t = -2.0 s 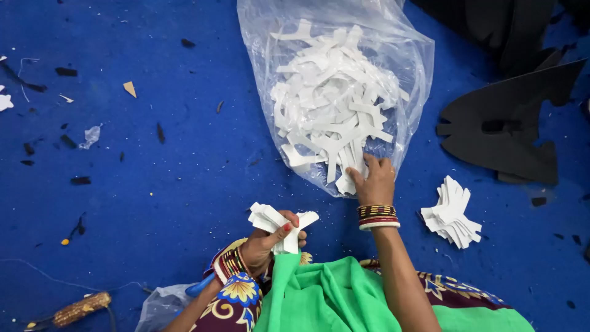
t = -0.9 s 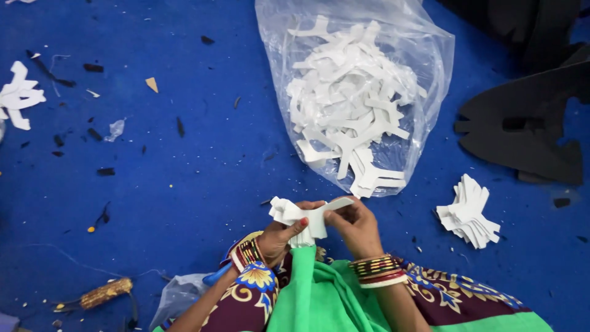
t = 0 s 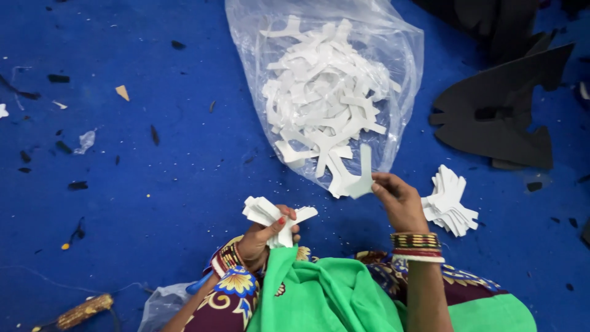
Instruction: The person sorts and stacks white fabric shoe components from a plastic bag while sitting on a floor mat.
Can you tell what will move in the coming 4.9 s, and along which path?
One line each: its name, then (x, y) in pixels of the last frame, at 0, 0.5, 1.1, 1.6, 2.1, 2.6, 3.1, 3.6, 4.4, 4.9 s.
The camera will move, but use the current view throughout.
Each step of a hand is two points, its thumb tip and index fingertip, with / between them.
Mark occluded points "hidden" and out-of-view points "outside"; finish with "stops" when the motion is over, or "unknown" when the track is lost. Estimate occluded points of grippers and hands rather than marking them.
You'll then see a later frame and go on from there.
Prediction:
stack of white fabric pieces: (275, 221) (277, 220) (277, 219) (280, 220) (279, 223) (276, 220) (276, 220) (282, 223) (282, 220) (284, 214)
white Y-shaped fabric piece: (363, 184) (413, 196) (447, 203) hidden hidden hidden hidden hidden hidden hidden
white Y-shaped fabric piece: (342, 180) (342, 180) (345, 180) (347, 186) (297, 218) (290, 220) hidden hidden hidden hidden
white Y-shaped fabric piece: hidden hidden hidden hidden (341, 188) (342, 186) (340, 202) (296, 224) hidden hidden
white Y-shaped fabric piece: (325, 144) (325, 144) (325, 144) (325, 144) (325, 144) (325, 144) (325, 144) (325, 144) (333, 146) (405, 160)
left hand: (284, 219)/(288, 213) (288, 218)/(293, 216) (287, 219)/(290, 214) (291, 220)/(296, 216) (286, 220)/(295, 203) (282, 214)/(289, 208) (283, 217)/(289, 209) (288, 223)/(296, 213) (291, 219)/(295, 216) (292, 211)/(297, 208)
right hand: (374, 186)/(371, 178) (425, 204)/(420, 188) (367, 186)/(370, 178) (356, 189)/(356, 179) (309, 214)/(309, 207) (328, 200)/(332, 193) (351, 206)/(351, 200) (311, 200)/(315, 196) (341, 172)/(327, 151) (415, 165)/(420, 164)

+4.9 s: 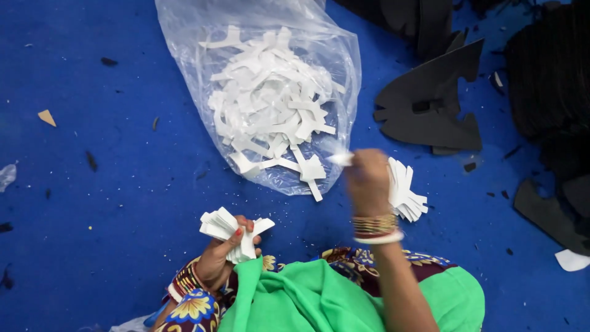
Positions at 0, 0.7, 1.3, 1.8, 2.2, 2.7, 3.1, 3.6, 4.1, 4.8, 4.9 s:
white Y-shaped fabric piece: (342, 160) (389, 191) hidden hidden hidden hidden hidden hidden hidden hidden hidden
white Y-shaped fabric piece: (312, 169) (298, 175) (272, 221) (358, 176) (395, 191) (382, 190) hidden hidden hidden hidden hidden
white Y-shaped fabric piece: hidden hidden (275, 209) (275, 209) (275, 209) (274, 209) (298, 225) (250, 230) (247, 239) hidden hidden
white Y-shaped fabric piece: hidden hidden hidden hidden hidden (300, 129) (300, 129) (300, 129) (291, 118) (375, 177) (394, 174)
right hand: (351, 163)/(354, 161) (298, 185)/(302, 167) (275, 217)/(276, 209) (359, 173)/(361, 171) (395, 192)/(427, 199) (271, 225)/(272, 209) (295, 220)/(299, 214) (256, 223)/(257, 220) (286, 139)/(296, 116) (385, 186)/(387, 172) (399, 184)/(402, 174)

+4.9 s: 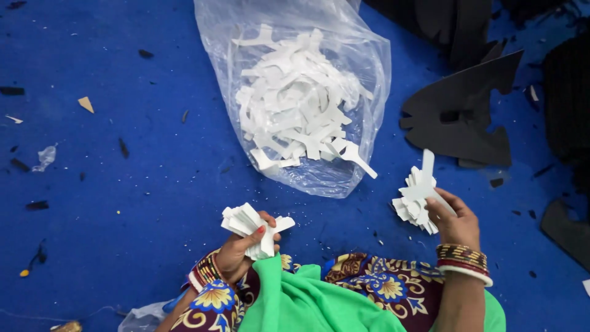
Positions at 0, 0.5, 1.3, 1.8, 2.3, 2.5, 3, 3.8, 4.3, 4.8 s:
white Y-shaped fabric piece: (425, 188) (416, 199) hidden hidden hidden hidden hidden hidden hidden hidden
white Y-shaped fabric piece: (351, 153) (341, 148) (395, 192) (413, 191) (415, 200) hidden hidden hidden hidden hidden
white Y-shaped fabric piece: hidden hidden (331, 148) (331, 148) (333, 158) (354, 191) (328, 212) (419, 195) (406, 197) hidden
right hand: (428, 199)/(432, 189) (345, 165)/(343, 154) (401, 185)/(400, 176) (407, 182)/(411, 180) (330, 167)/(335, 161) (358, 181)/(354, 176) (332, 202)/(343, 189) (429, 205)/(423, 182) (410, 203)/(424, 179) (392, 201)/(398, 179)

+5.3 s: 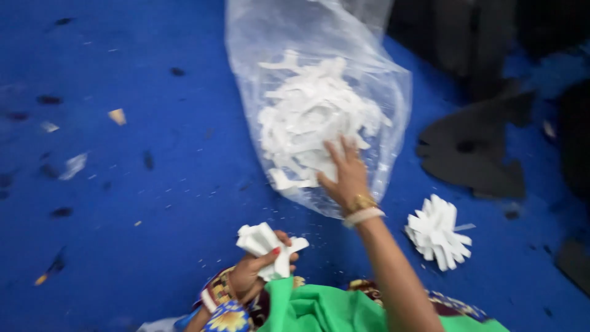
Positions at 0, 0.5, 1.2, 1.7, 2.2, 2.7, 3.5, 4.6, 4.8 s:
stack of white fabric pieces: (269, 249) (266, 245) (263, 247) (261, 249) (259, 251) (257, 249) stops
white Y-shaped fabric piece: hidden hidden hidden (331, 210) (326, 229) (312, 225) (269, 252) hidden hidden
white Y-shaped fabric piece: hidden hidden hidden hidden (345, 232) (345, 232) (337, 235) (289, 253) hidden
white Y-shaped fabric piece: hidden hidden hidden (334, 188) (334, 188) (334, 188) (334, 188) (330, 192) (332, 202)
left hand: (278, 250)/(286, 242) (275, 243)/(282, 232) (270, 246)/(275, 235) (269, 249)/(275, 237) (267, 250)/(273, 237) (265, 249)/(272, 234) (264, 246)/(271, 238) (265, 246)/(273, 236) (264, 244)/(271, 233)
right hand: (316, 175)/(326, 143) (327, 208)/(327, 177) (311, 176)/(309, 162) (344, 219)/(344, 210) (320, 245)/(329, 224) (323, 233)/(317, 220) (327, 242)/(326, 223) (331, 203)/(327, 182) (335, 211)/(331, 194)

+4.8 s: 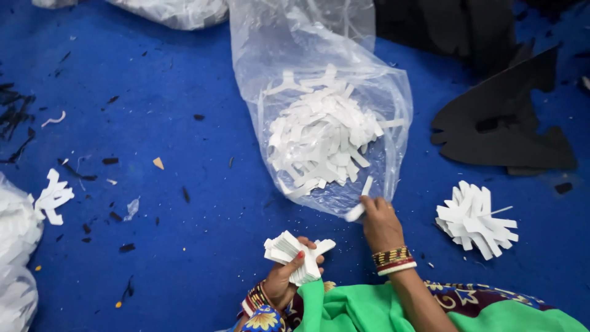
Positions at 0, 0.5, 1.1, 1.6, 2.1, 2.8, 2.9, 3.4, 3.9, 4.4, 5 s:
white Y-shaped fabric piece: (362, 205) (323, 244) (315, 248) hidden hidden hidden hidden hidden hidden hidden hidden
white Y-shaped fabric piece: hidden hidden hidden hidden hidden hidden hidden (394, 229) (498, 227) (484, 225) hidden
right hand: (370, 214)/(363, 197) (332, 253)/(331, 240) (312, 161)/(342, 130) (368, 203)/(383, 188) (368, 230)/(378, 215) (390, 231)/(401, 232) (368, 243)/(376, 233) (404, 231)/(401, 217) (503, 223)/(507, 210) (383, 223)/(386, 210) (386, 188)/(393, 178)

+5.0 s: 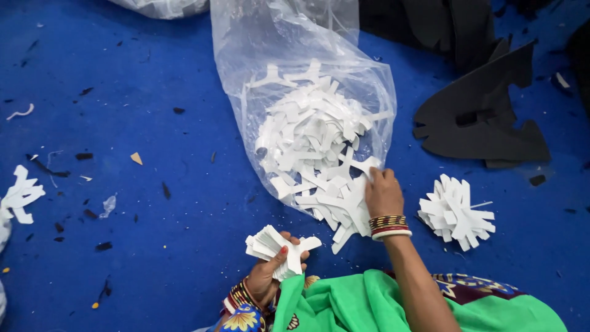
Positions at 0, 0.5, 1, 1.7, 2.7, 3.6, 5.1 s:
white Y-shaped fabric piece: (368, 166) (341, 198) (290, 251) (288, 254) hidden hidden hidden
white Y-shaped fabric piece: hidden (341, 165) (341, 165) (350, 167) (442, 204) (443, 204) hidden
white Y-shaped fabric piece: hidden hidden hidden hidden hidden (351, 212) (286, 251)
left hand: (285, 248)/(290, 235) (283, 242)/(287, 228) (279, 248)/(290, 234) (279, 247)/(291, 247) (278, 246)/(294, 244) (278, 243)/(292, 239) (279, 244)/(290, 243)
right hand: (366, 180)/(372, 169) (347, 207)/(343, 206) (306, 243)/(308, 244) (352, 173)/(362, 165) (428, 209)/(446, 199) (363, 218)/(364, 209) (357, 210)/(366, 210)

